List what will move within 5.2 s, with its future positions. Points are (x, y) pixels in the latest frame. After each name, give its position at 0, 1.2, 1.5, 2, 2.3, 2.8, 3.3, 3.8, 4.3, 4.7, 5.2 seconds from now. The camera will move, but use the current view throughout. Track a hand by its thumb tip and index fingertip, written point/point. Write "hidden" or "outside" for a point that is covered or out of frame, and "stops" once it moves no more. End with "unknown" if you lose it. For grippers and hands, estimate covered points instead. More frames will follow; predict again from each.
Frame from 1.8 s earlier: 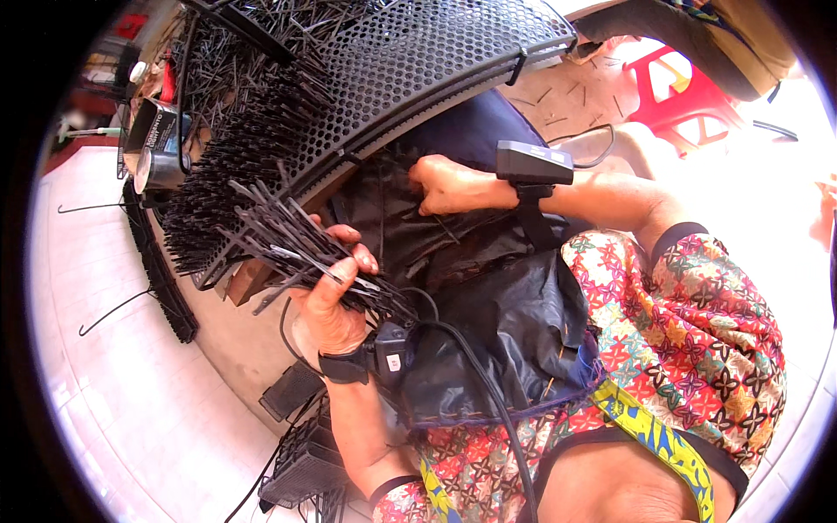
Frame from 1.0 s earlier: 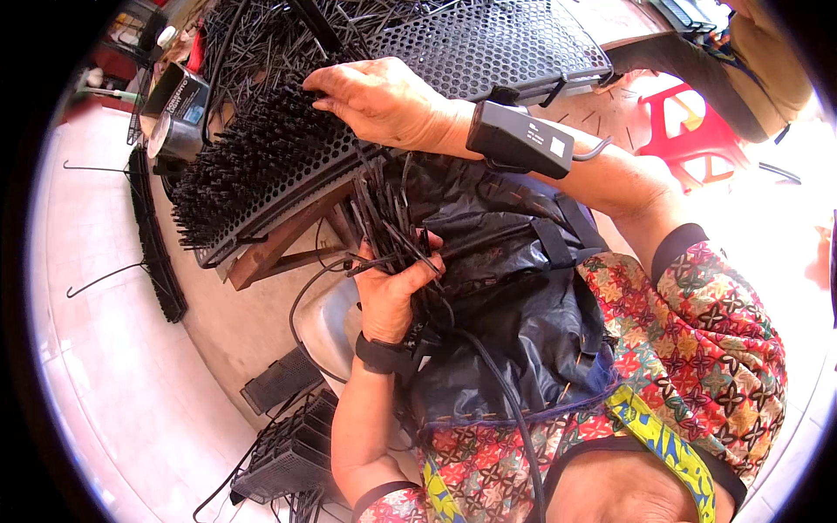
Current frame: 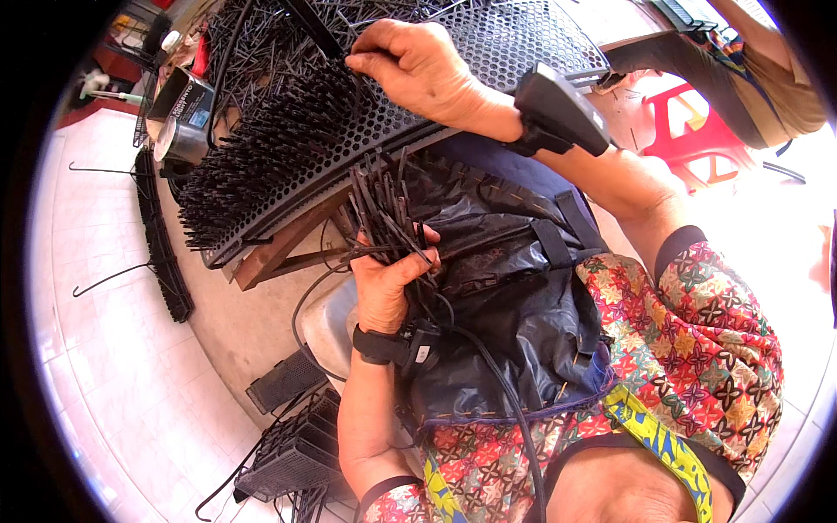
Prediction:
black plastic stick: hidden hidden hidden hidden hidden hidden (396, 131) (376, 82) hidden hidden hidden
left hand: (433, 253)/(413, 222) (420, 251)/(422, 229) (424, 252)/(426, 229) (431, 267)/(423, 227) (426, 269)/(421, 225) (417, 272)/(420, 226) (416, 267)/(412, 220) (416, 270)/(402, 206) (422, 268)/(404, 201) (422, 275)/(421, 233) (441, 272)/(432, 232)
right hand: (350, 63)/(354, 54) (377, 60)/(382, 52) (353, 99)/(355, 88) (360, 168)/(366, 163) (383, 157)/(378, 161) (393, 155)/(385, 152) (409, 89)/(400, 86) (388, 56)/(381, 47) (360, 89)/(368, 85) (366, 160)/(366, 154) (384, 171)/(380, 167)

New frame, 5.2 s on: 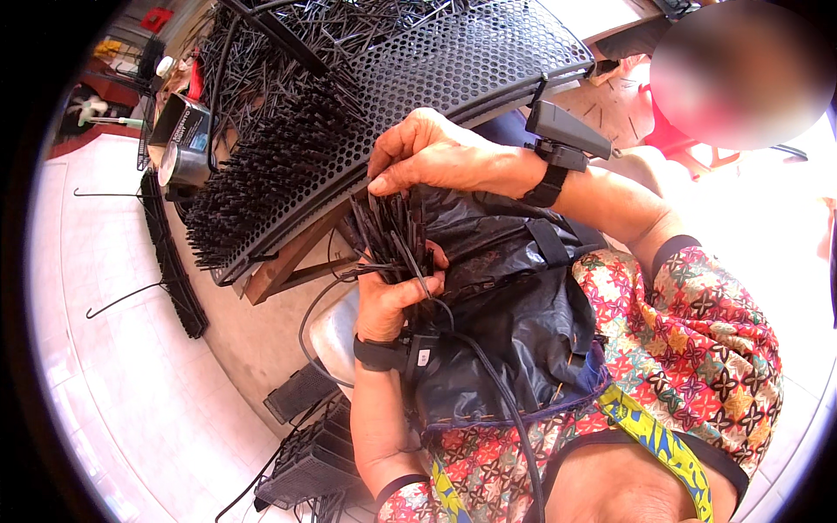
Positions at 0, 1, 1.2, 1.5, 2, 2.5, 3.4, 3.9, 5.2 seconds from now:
bundle of black plastic sticks: (396, 248) (434, 240) (424, 236) (393, 247) (361, 248) (363, 254) (331, 281) (327, 283) (344, 270)
black plastic stick: hidden (417, 212) (400, 143) (362, 117) (366, 139) (364, 113) hidden hidden hidden
black plastic stick: hidden hidden (381, 169) (406, 242) (406, 242) (406, 242) (406, 242) (406, 242) hidden
left hand: (437, 282)/(427, 244) (458, 280)/(443, 227) (452, 279)/(435, 230) (431, 278)/(413, 240) (384, 245)/(371, 211) (388, 256)/(380, 240) (334, 267)/(311, 238) (330, 268)/(308, 240) (357, 271)/(332, 235)
right hand: (376, 192)/(373, 187) (416, 173)/(412, 173) (410, 98)/(404, 101) (370, 82)/(370, 79) (376, 94)/(378, 97) (379, 81)/(380, 80) (332, 132)/(340, 124) (341, 139)/(340, 118) (403, 252)/(406, 242)

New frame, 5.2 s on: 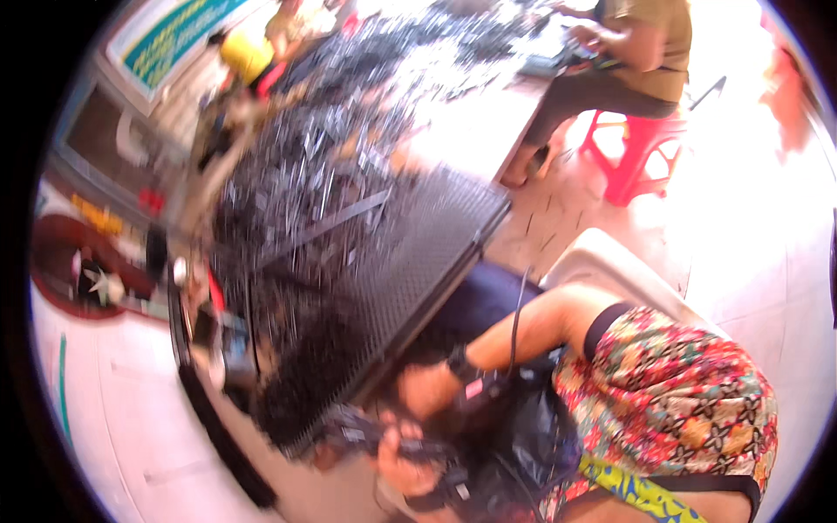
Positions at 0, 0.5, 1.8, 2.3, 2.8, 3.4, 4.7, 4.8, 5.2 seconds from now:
bundle of black plastic sticks: (379, 437) (387, 420) (419, 413) (412, 415) (400, 416) (398, 415) (408, 409) stops
left hand: (388, 436)/(364, 415) (396, 417)/(396, 407) (446, 418)/(426, 387) (435, 413)/(414, 391) (416, 408)/(402, 396) (409, 407)/(398, 392) (435, 407)/(424, 395) (437, 407)/(423, 393) (446, 413)/(436, 398)
right hand: (425, 409)/(425, 401) (396, 375)/(385, 362) (336, 337)/(328, 327) (324, 358)/(311, 356) (353, 364)/(337, 359) (436, 413)/(408, 413) (337, 362)/(330, 353) (333, 361)/(332, 350) (372, 389)/(378, 384)

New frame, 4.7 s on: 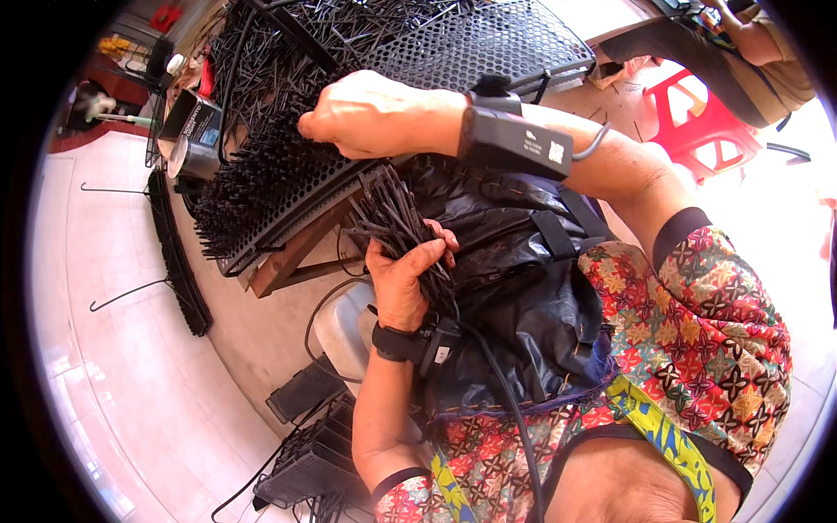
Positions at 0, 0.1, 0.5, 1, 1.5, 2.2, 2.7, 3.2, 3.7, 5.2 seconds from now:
left hand: (440, 242)/(431, 221) (442, 243)/(431, 218) (453, 255)/(446, 231) (452, 247)/(442, 229) (450, 251)/(425, 198) (448, 248)/(427, 201) (447, 248)/(427, 198) (450, 248)/(434, 201) (451, 244)/(440, 213) (433, 230)/(415, 207)
right hand: (334, 143)/(330, 127) (328, 142)/(333, 126) (369, 186)/(377, 187) (382, 71)/(381, 75) (380, 95)/(379, 82) (371, 108)/(369, 99) (361, 116)/(361, 107) (361, 120)/(357, 111) (359, 190)/(359, 159) (366, 88)/(368, 71)

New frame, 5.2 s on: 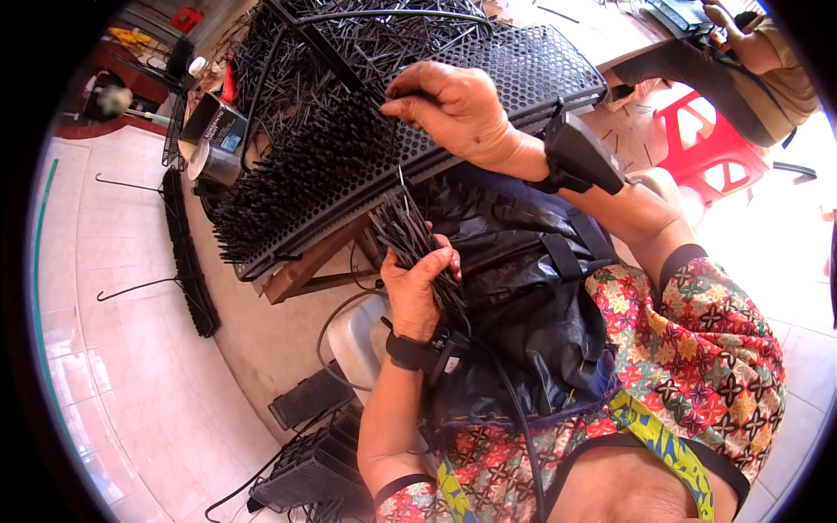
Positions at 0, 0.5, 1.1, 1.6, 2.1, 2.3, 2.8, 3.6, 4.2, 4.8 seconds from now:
bundle of black plastic sticks: (417, 248) (419, 247) (420, 243) (422, 246) (423, 242) (425, 243) (432, 238) (446, 220) (451, 220) (419, 205)
black perforated rack with hook: (399, 131) (399, 131) (399, 131) (399, 131) (399, 131) (399, 131) (399, 131) (399, 131) (399, 131) (397, 152)
black plastic stick: (394, 136) (370, 160) hidden hidden hidden hidden hidden hidden hidden hidden
left hand: (447, 248)/(430, 225) (448, 248)/(433, 226) (450, 251)/(436, 228) (451, 255)/(437, 231) (452, 251)/(440, 233) (454, 252)/(443, 236) (461, 256)/(455, 241) (475, 224)/(472, 210) (484, 233)/(480, 217) (452, 209)/(448, 191)
right hand: (389, 108)/(391, 92) (375, 151)/(370, 133) (363, 150)/(368, 138) (363, 155)/(386, 147) (404, 188)/(416, 163) (409, 187)/(414, 163) (427, 171)/(427, 169) (415, 35)/(413, 26) (384, 90)/(381, 80) (583, 71)/(582, 70)

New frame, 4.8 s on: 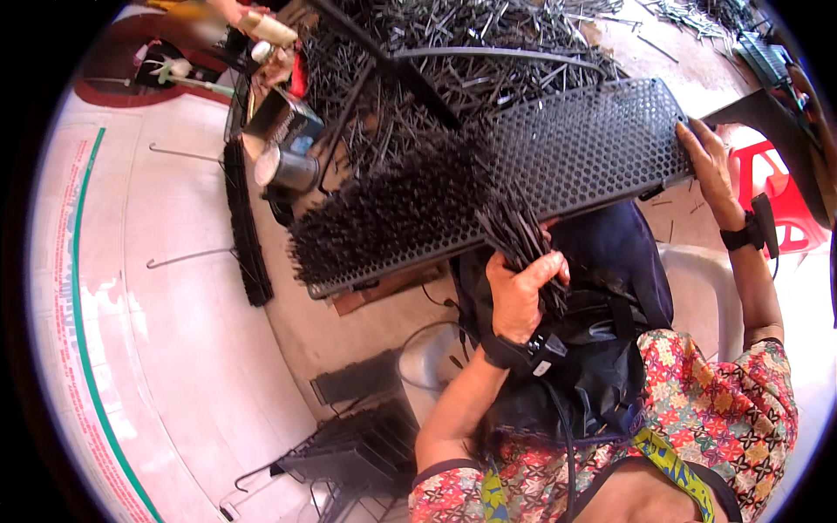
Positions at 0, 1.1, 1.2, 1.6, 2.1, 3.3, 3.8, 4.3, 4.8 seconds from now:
bundle of black plastic sticks: (522, 246) (496, 247) (499, 239) (507, 235) (521, 266) (525, 263) (525, 265) (516, 270) (516, 273)
black plastic stick: hidden hidden hidden hidden hidden hidden hidden (534, 195) (524, 165)
left hand: (553, 257)/(550, 236) (531, 237)/(521, 225) (544, 238)/(531, 226) (545, 231)/(530, 215) (555, 274)/(551, 251) (554, 279)/(547, 264) (556, 288)/(552, 264) (547, 280)/(540, 251) (547, 283)/(539, 252)
right hand: (679, 126)/(676, 120) (572, 243)/(543, 264) (567, 232)/(533, 262) (563, 218)/(537, 224) (534, 211)/(522, 204) (473, 112)/(465, 93) (496, 181)/(501, 161) (526, 154)/(532, 167) (530, 126)/(527, 120)

